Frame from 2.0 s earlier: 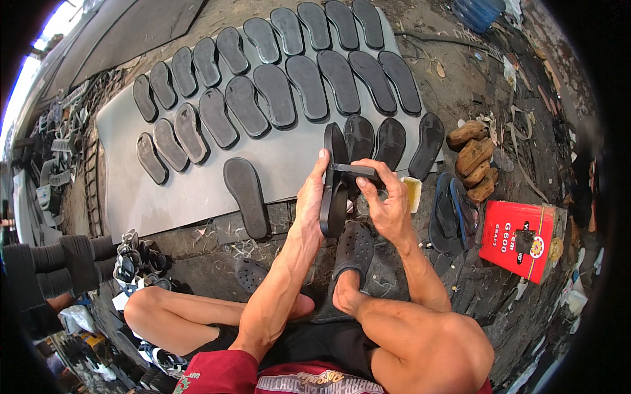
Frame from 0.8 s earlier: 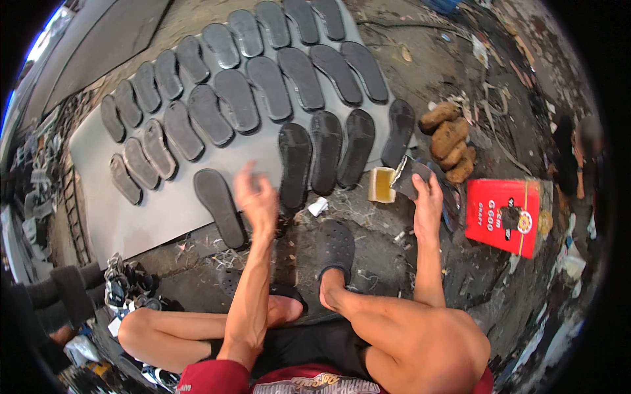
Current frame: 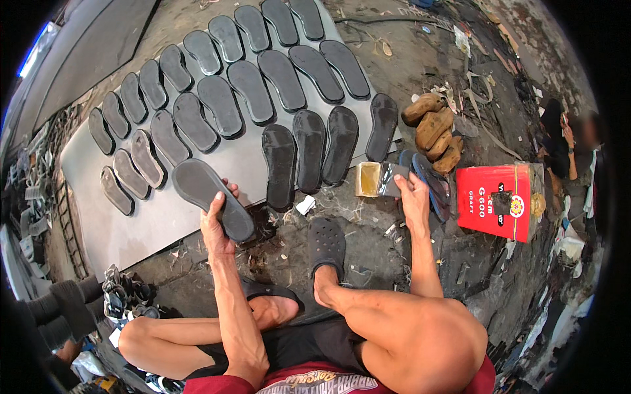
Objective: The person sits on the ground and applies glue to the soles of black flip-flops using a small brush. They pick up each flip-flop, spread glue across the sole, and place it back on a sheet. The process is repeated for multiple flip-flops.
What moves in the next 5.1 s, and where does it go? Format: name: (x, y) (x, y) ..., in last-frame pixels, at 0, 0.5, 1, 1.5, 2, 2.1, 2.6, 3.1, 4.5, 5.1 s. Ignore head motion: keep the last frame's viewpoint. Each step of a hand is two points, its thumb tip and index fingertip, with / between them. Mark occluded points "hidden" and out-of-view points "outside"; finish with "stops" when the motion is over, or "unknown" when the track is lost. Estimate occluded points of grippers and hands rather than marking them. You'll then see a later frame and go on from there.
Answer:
black flip-flop sole: (213, 199) (279, 194) (303, 198) (303, 213) (282, 203) (290, 203) (238, 182) (283, 198) (256, 173) (256, 173)
flat black glue brush: (392, 180) (369, 207) (336, 160) (309, 162) (308, 206) (307, 178) (295, 222) (274, 181) (395, 186) (374, 205)
left hand: (216, 189)/(226, 181) (256, 181)/(294, 175) (277, 193)/(296, 174) (277, 196)/(306, 188) (260, 187)/(293, 180) (265, 188)/(298, 182) (214, 176)/(242, 159) (257, 174)/(286, 164) (263, 184)/(249, 168) (358, 201)/(368, 155)
right hand: (396, 178)/(395, 178) (374, 199)/(369, 195) (338, 154)/(338, 152) (321, 179)/(299, 167) (324, 205)/(309, 191) (322, 183)/(311, 168) (305, 221)/(296, 203) (294, 179)/(272, 172) (400, 185)/(400, 179) (376, 220)/(376, 201)

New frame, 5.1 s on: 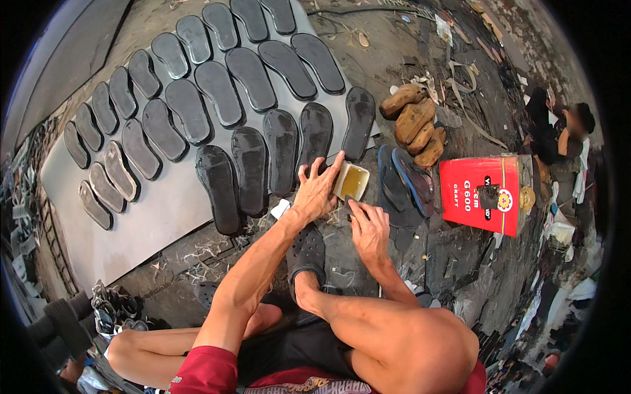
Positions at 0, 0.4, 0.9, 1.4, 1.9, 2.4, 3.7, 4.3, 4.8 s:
flat black glue brush: (350, 206) (360, 199) (369, 202) (366, 211) stops
pair of blue-strapped flip-flops: (405, 183) (405, 183) (405, 183) (405, 183) (421, 204) (462, 276) (454, 283) stops
dark sandal soles with pale edges: hidden hidden hidden hidden (418, 316) (418, 316) (423, 317) (419, 327) (432, 344)
left hand: (334, 201)/(341, 153) (337, 197)/(365, 156) (340, 218)/(341, 169) (274, 209)/(260, 194) (263, 201)/(251, 186) (238, 187)/(222, 174) (297, 297)/(271, 250) (309, 307)/(276, 258) (294, 282)/(268, 246)
right hand: (353, 220)/(353, 201) (360, 213)/(361, 196) (376, 203)/(374, 198) (394, 202)/(412, 194) (426, 215)/(433, 209) (464, 287)/(467, 288) (384, 310)/(415, 312) (385, 324)/(413, 332) (396, 346)/(422, 354)

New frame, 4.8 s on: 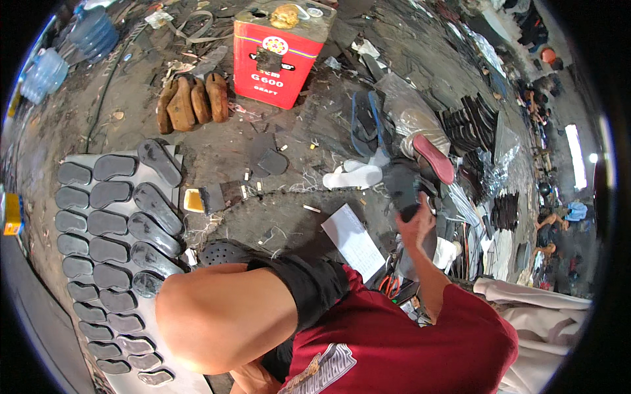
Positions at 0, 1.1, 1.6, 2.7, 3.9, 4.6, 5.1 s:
left hand: (203, 296)/(179, 294) (168, 295)/(163, 296) (165, 298)/(160, 298) outside (274, 385)/(269, 379) outside outside
right hand: (400, 214)/(425, 193) (445, 190)/(460, 186) (318, 215)/(321, 210) (96, 263)/(101, 254) (207, 322)/(191, 333) (195, 337)/(172, 339) (198, 335)/(179, 338)

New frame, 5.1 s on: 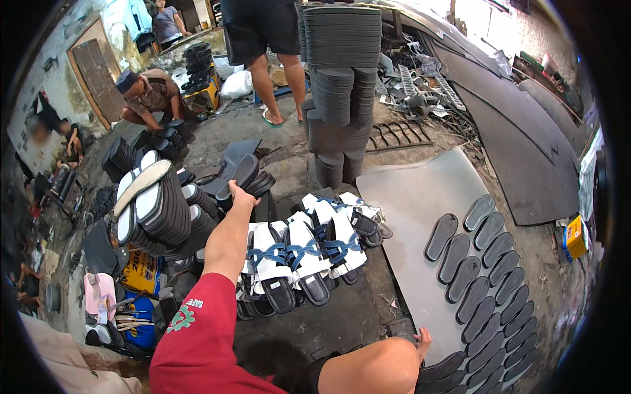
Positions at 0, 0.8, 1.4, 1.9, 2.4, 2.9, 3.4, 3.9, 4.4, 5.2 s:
stack of black soles: (246, 180) (260, 150) (420, 306) (424, 306) (420, 304) (403, 302) (380, 296) (405, 324) stops
black flip-flop sole: hidden hidden hidden hidden hidden hidden hidden (411, 236) (509, 318) (419, 382)
left hand: (229, 180)/(239, 194) (240, 147)/(249, 155) (382, 313)/(413, 324) (357, 304)/(358, 287) (378, 309)/(374, 296) (396, 302)/(394, 294) (383, 286)/(374, 270) (420, 242)/(416, 222) (532, 302)/(521, 314) (434, 368)/(431, 382)
right hand: (404, 342)/(421, 328) (407, 340)/(423, 327) (432, 316)/(427, 301) (393, 319)/(434, 299) (396, 319)/(439, 306) (397, 309)/(414, 303) outside/(466, 386) outside outside outside

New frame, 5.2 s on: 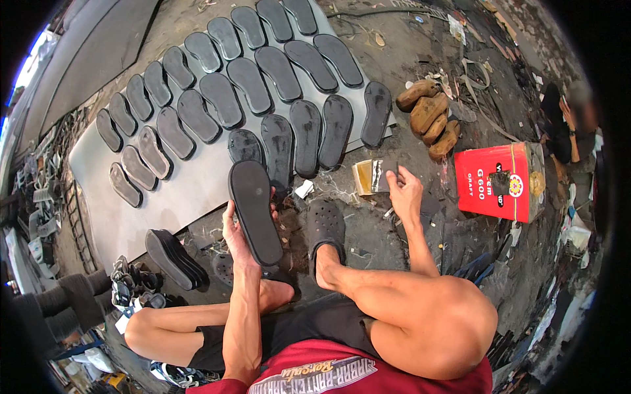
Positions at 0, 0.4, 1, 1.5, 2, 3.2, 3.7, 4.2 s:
flat black glue brush: (385, 176) (372, 178) (342, 134) (301, 149) (304, 182) (289, 167) (269, 161) (343, 149)
black flip-flop sole: (255, 212) (286, 194) (303, 190) (298, 205) (278, 201) (265, 175) (270, 174) (208, 190)
left hand: (231, 199)/(263, 186) (258, 187)/(291, 180) (283, 200)/(283, 157) (264, 192)/(297, 181) (250, 190)/(282, 182) (234, 158)/(262, 152) (240, 154)/(268, 148) (188, 188)/(207, 173)
right hand: (389, 173)/(392, 173) (383, 170)/(373, 166) (344, 133)/(344, 121) (324, 168)/(301, 154) (321, 181)/(307, 168) (292, 165)/(288, 149) (281, 169)/(270, 153) (347, 145)/(340, 131)

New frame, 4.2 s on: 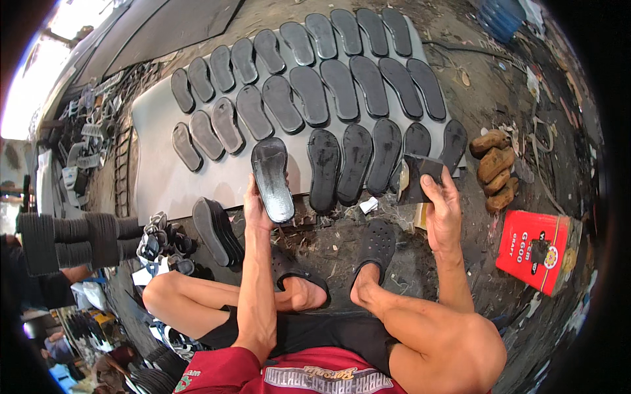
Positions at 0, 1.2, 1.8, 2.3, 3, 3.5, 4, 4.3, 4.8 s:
flat black glue brush: (418, 179) (382, 164) (371, 158) (354, 148) (344, 190) (336, 200) (316, 232) (337, 155) (311, 213)
black flip-flop sole: hidden (291, 191) (333, 204) (333, 208) (318, 209) (315, 202) (285, 186) (324, 204) (309, 191)
left hand: (252, 173)/(275, 164) (287, 187)/(293, 171) (304, 195)/(336, 187) (308, 192)/(338, 185) (292, 185)/(326, 182) (290, 174)/(321, 171) (257, 163)/(292, 161) (295, 166)/(325, 167) (279, 163)/(310, 165)
right hand: (424, 177)/(420, 162) (394, 159)/(388, 146) (368, 153)/(373, 142) (358, 160)/(352, 143) (358, 193)/(345, 176) (346, 201)/(338, 184) (333, 231)/(322, 216) (337, 169)/(329, 151) (325, 219)/(312, 202)

